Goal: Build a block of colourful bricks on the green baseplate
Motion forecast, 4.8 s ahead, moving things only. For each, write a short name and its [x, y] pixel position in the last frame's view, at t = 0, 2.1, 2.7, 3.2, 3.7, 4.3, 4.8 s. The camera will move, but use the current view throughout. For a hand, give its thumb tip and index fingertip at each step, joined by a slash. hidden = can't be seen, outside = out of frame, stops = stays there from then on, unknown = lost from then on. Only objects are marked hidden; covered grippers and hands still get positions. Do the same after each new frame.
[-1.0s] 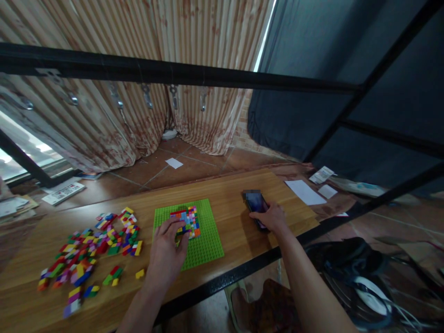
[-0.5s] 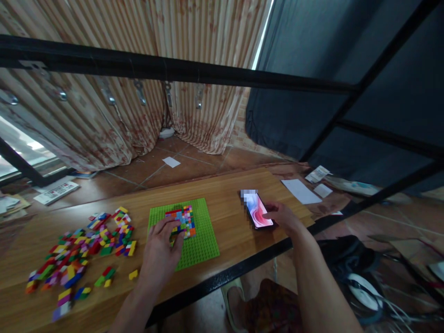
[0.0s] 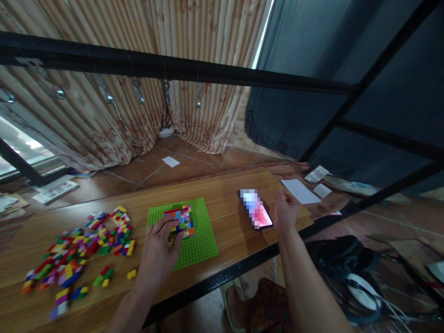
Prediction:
pile of loose colourful bricks: [82, 252] [82, 252] [82, 252] [82, 252] [82, 252] [89, 253] [94, 247]
right hand: [280, 190]/[279, 191] [209, 221]/[205, 221] [207, 229]/[208, 227] [206, 228]/[207, 227] [205, 243]/[203, 239] stops

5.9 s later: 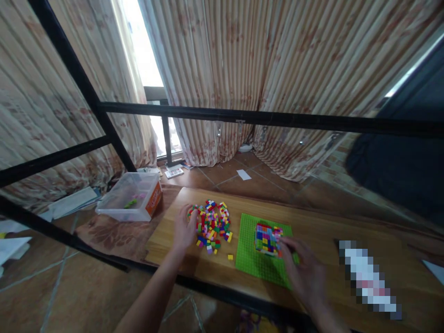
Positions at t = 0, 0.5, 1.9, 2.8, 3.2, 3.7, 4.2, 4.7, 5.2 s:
small yellow brick: hidden hidden [249, 268] [272, 323] [295, 256] [280, 238] [282, 237] [277, 229] [278, 230]
left hand: [196, 212]/[195, 207] [214, 205]/[219, 207] [247, 274]/[244, 264] outside/[259, 323] [259, 271]/[261, 265] [250, 265]/[255, 262] stops
right hand: [281, 248]/[277, 243] [225, 208]/[221, 206] [253, 268]/[246, 259] [279, 330]/[272, 326] [299, 259]/[294, 258] [282, 241]/[279, 240] [283, 241]/[285, 240] [280, 232]/[279, 231] [279, 233]/[279, 232]

